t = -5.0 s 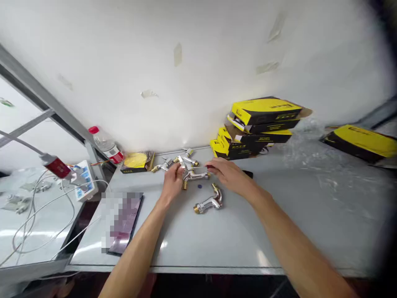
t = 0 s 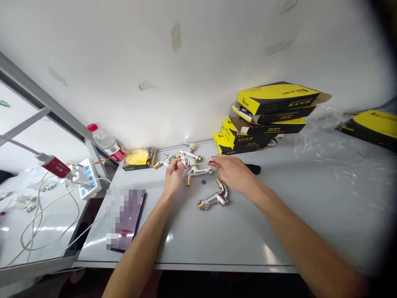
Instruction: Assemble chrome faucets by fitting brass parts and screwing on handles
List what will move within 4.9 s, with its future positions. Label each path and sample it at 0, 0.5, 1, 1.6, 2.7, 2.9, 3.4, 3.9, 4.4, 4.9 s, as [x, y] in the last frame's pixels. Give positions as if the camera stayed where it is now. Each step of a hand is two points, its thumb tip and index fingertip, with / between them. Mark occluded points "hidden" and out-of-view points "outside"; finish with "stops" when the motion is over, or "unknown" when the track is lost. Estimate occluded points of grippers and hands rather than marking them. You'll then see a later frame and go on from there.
small screwdriver with red and blue handle: [210, 161] [211, 162] [211, 161] [212, 160] [231, 160] [242, 168] [238, 165] [237, 173] [235, 183] [234, 181]
chrome lever handle: [184, 159] [184, 159] [185, 160] [188, 161] [218, 167] [232, 174] [228, 172] hidden hidden hidden
yellow and black valve cartridge: hidden hidden hidden hidden [209, 173] [208, 177] [205, 188] stops
chrome faucet body with brass thread: [200, 171] [200, 171] [200, 171] [200, 171] [200, 171] [200, 171] [200, 171] [203, 162] [208, 165] [208, 161]
left hand: [186, 161]/[186, 163] [185, 159]/[186, 163] [189, 161]/[188, 163] [191, 162]/[191, 164] [210, 177]/[213, 171] [214, 185]/[214, 182] [195, 174]/[192, 173] [199, 165]/[198, 160] [198, 167]/[198, 179] [198, 164]/[200, 165]
right hand: [214, 163]/[210, 169] [213, 163]/[208, 166] [214, 161]/[209, 161] [215, 160]/[208, 160] [220, 166]/[235, 164] [233, 177]/[244, 174] [233, 168]/[231, 166] [204, 169]/[203, 160] [209, 168]/[206, 168] [208, 167]/[206, 166]

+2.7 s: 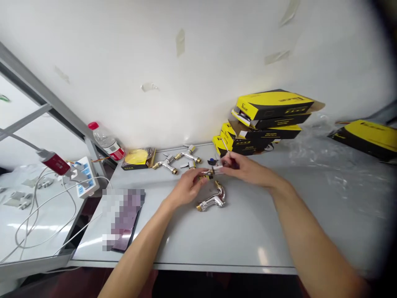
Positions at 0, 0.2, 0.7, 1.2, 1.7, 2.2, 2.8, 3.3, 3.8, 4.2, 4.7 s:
small screwdriver with red and blue handle: [230, 162] [240, 170] [237, 168] [235, 176] [233, 185] [232, 183] [232, 184] hidden hidden hidden [232, 182]
chrome lever handle: [217, 169] [230, 177] [220, 176] stops
yellow and black valve cartridge: [209, 174] [208, 178] [205, 188] stops
chrome faucet body with brass thread: [201, 172] [201, 172] [201, 172] [204, 164] [208, 167] [208, 163] [208, 160] [201, 171] [194, 162] [192, 160] [191, 165]
chrome lever handle: hidden hidden hidden [210, 157] [217, 160] [214, 154] [213, 152] [195, 163] [201, 157] [201, 156] [204, 163]
left hand: [209, 179]/[211, 172] [212, 187]/[212, 184] [194, 176]/[191, 175] [199, 167]/[198, 161] [198, 168]/[197, 180] [198, 166]/[200, 166] [200, 173]/[196, 171] [201, 171]/[203, 164] [200, 167]/[195, 161] [195, 164]/[199, 166] [194, 162]/[196, 166]
right hand: [219, 168]/[234, 167] [231, 179]/[242, 176] [232, 171]/[229, 169] [203, 170]/[202, 162] [209, 170]/[205, 170] [207, 169]/[205, 168] [208, 167]/[207, 167] [198, 178]/[196, 171] [197, 168]/[198, 162] [200, 167]/[201, 160] [207, 165]/[199, 161]

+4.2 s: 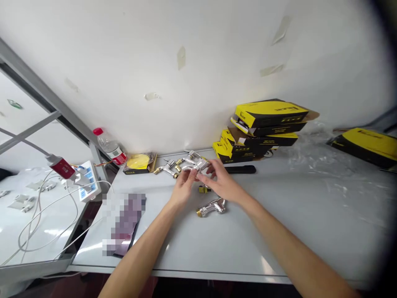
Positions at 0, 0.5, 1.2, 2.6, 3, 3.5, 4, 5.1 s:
small screwdriver with red and blue handle: hidden [231, 188] [231, 189] hidden [229, 185] [222, 163] [218, 169] [211, 170]
chrome faucet body with brass thread: [192, 166] [191, 171] [189, 173] [187, 175] [191, 185] stops
chrome lever handle: [200, 162] [204, 169] [203, 170] [202, 171] [181, 165] [183, 163] [185, 165] [185, 167]
left hand: [195, 169]/[199, 171] [194, 167]/[196, 172] [189, 165]/[190, 170] [189, 166]/[197, 175] [185, 164]/[186, 167] [185, 165]/[184, 169] [188, 168]/[187, 169] [186, 166]/[186, 174]
right hand: [200, 173]/[201, 166] [207, 171]/[199, 167] [225, 153]/[213, 176] [202, 175]/[196, 168] [229, 187]/[233, 184] [224, 163]/[219, 166] [220, 168]/[214, 169] [212, 169]/[208, 174]

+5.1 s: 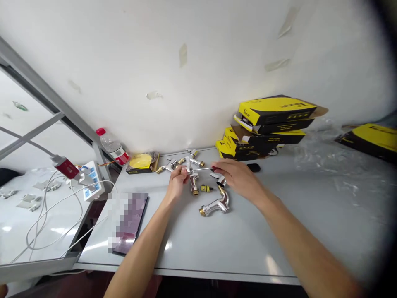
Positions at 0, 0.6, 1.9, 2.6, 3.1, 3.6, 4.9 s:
small screwdriver with red and blue handle: [214, 169] [216, 165] [219, 167] [218, 169] [217, 170] [218, 171] [225, 164]
left hand: [189, 165]/[189, 173] [189, 164]/[189, 171] [192, 165]/[191, 169] [194, 167]/[193, 169] [194, 167]/[194, 170] [194, 167]/[195, 170] [194, 168]/[198, 172]
right hand: [215, 168]/[212, 173] [216, 167]/[211, 168] [216, 168]/[213, 169] [220, 168]/[216, 171] [217, 170]/[214, 173] [217, 171]/[213, 175] [217, 168]/[213, 163]

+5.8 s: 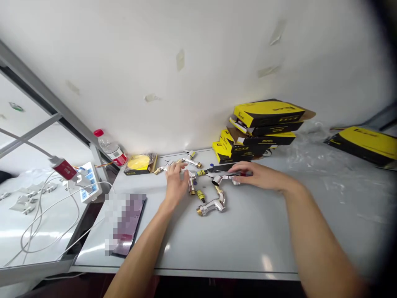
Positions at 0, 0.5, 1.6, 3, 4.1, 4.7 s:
small screwdriver with red and blue handle: [239, 174] [252, 171] [258, 168] stops
chrome lever handle: [235, 179] [227, 177] stops
chrome faucet with lever and brass ends: [189, 160] [189, 160] [194, 163] [208, 160] [192, 161] [181, 161]
left hand: [187, 171]/[189, 167] [178, 176]/[180, 169] [181, 163]/[181, 162] [196, 161]/[197, 160] [199, 160]/[205, 160] [184, 156]/[184, 164]
right hand: [231, 176]/[228, 173] [242, 175]/[241, 173] [212, 166]/[209, 165] [209, 168]/[207, 169] [202, 172]/[197, 168] [230, 163]/[224, 161]

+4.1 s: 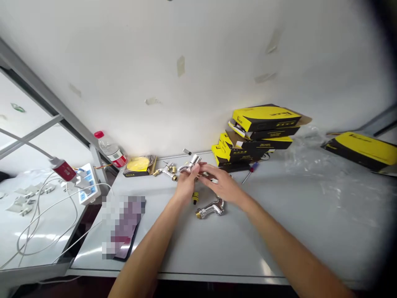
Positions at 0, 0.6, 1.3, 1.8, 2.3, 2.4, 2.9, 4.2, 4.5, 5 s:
chrome faucet with lever and brass ends: [190, 164] [182, 163] [182, 165] [182, 167] [182, 166] [180, 165] [182, 165] [188, 167] [197, 169] [196, 169]
black utility knife: [234, 168] [222, 166] [212, 171] [216, 171] [215, 172] [217, 169] [226, 170] [236, 174] stops
left hand: [197, 163]/[203, 163] [182, 158]/[182, 166] [184, 163]/[180, 165] [189, 165]/[185, 165] [183, 163]/[179, 165] [182, 163]/[179, 165] [184, 163]/[182, 166] [193, 165]/[191, 169] [194, 164]/[198, 166] [193, 161]/[197, 164]
right hand: [201, 175]/[195, 170] [228, 166]/[222, 164] [214, 170]/[208, 168] [218, 172]/[210, 170] [215, 169]/[208, 165] [218, 166]/[213, 162] [229, 171]/[224, 167] [213, 165]/[210, 166] [202, 175]/[199, 165] [205, 174]/[197, 172]

